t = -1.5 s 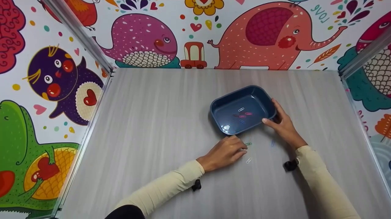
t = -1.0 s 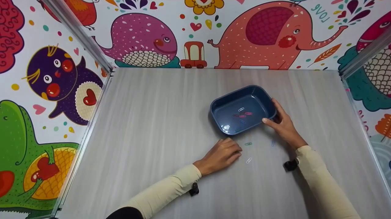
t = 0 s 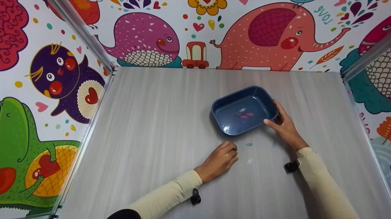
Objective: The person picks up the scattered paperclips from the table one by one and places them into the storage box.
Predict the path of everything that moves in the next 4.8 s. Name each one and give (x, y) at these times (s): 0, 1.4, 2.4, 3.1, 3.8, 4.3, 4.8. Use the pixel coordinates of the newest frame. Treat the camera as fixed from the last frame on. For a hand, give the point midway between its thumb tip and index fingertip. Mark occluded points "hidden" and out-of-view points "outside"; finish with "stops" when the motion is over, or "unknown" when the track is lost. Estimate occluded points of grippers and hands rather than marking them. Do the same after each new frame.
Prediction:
yellow paperclip: hidden (240, 156) (236, 155) (231, 145) (226, 136) (226, 133) (231, 133)
left hand: (238, 159) (237, 157) (234, 154) (227, 147) (224, 139) (224, 136) (227, 135)

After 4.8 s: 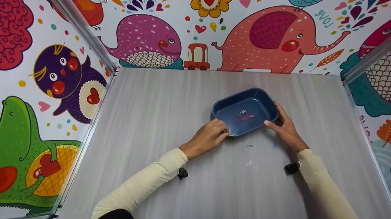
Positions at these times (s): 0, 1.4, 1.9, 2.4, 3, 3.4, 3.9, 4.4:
yellow paperclip: (232, 134) (235, 124) (234, 120) (236, 118) (236, 116) (240, 114) (247, 113) (255, 120)
left hand: (228, 136) (232, 125) (232, 121) (233, 119) (233, 115) (236, 113) (241, 113) (251, 119)

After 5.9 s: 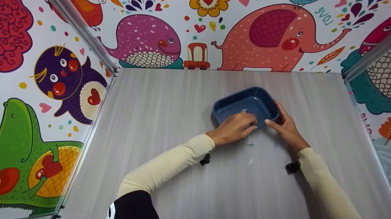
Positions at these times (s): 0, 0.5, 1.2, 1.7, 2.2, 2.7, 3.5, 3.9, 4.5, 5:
left hand: (256, 129) (258, 141) (257, 154) (253, 152) (249, 147) (244, 146) (247, 148) stops

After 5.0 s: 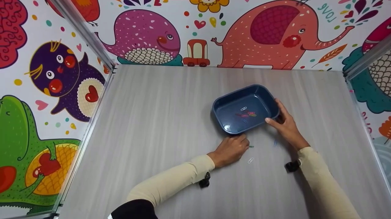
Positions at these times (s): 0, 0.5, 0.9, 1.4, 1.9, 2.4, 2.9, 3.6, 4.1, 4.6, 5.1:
green paperclip: (251, 147) (249, 148) (245, 151) (239, 145) (237, 140) (236, 133) (237, 129) (240, 121) (243, 119) (244, 113) (246, 109)
left hand: (247, 148) (246, 149) (242, 152) (237, 147) (234, 142) (234, 137) (234, 132) (238, 125) (241, 123) (241, 116) (244, 111)

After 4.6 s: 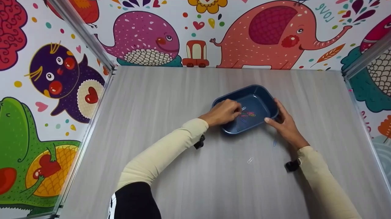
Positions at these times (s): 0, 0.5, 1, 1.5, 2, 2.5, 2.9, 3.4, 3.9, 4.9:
green paperclip: (243, 113) (246, 109) (247, 105) (247, 103) (248, 103) (248, 103) hidden hidden hidden hidden
left hand: (240, 116) (243, 111) (245, 107) (244, 105) (247, 105) (247, 106) (248, 106) (249, 111) (248, 119) (253, 148)

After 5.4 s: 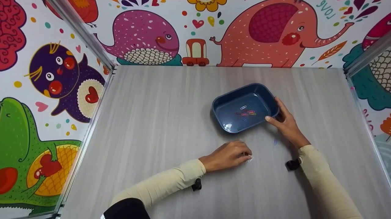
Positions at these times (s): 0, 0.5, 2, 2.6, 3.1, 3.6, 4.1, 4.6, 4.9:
white paperclip: (250, 159) (250, 159) (252, 158) (252, 159) (252, 158) (251, 158) (245, 156) (242, 151) (241, 147)
left hand: (251, 160) (249, 162) (249, 161) (249, 161) (249, 159) (249, 160) (241, 157) (238, 154) (237, 150)

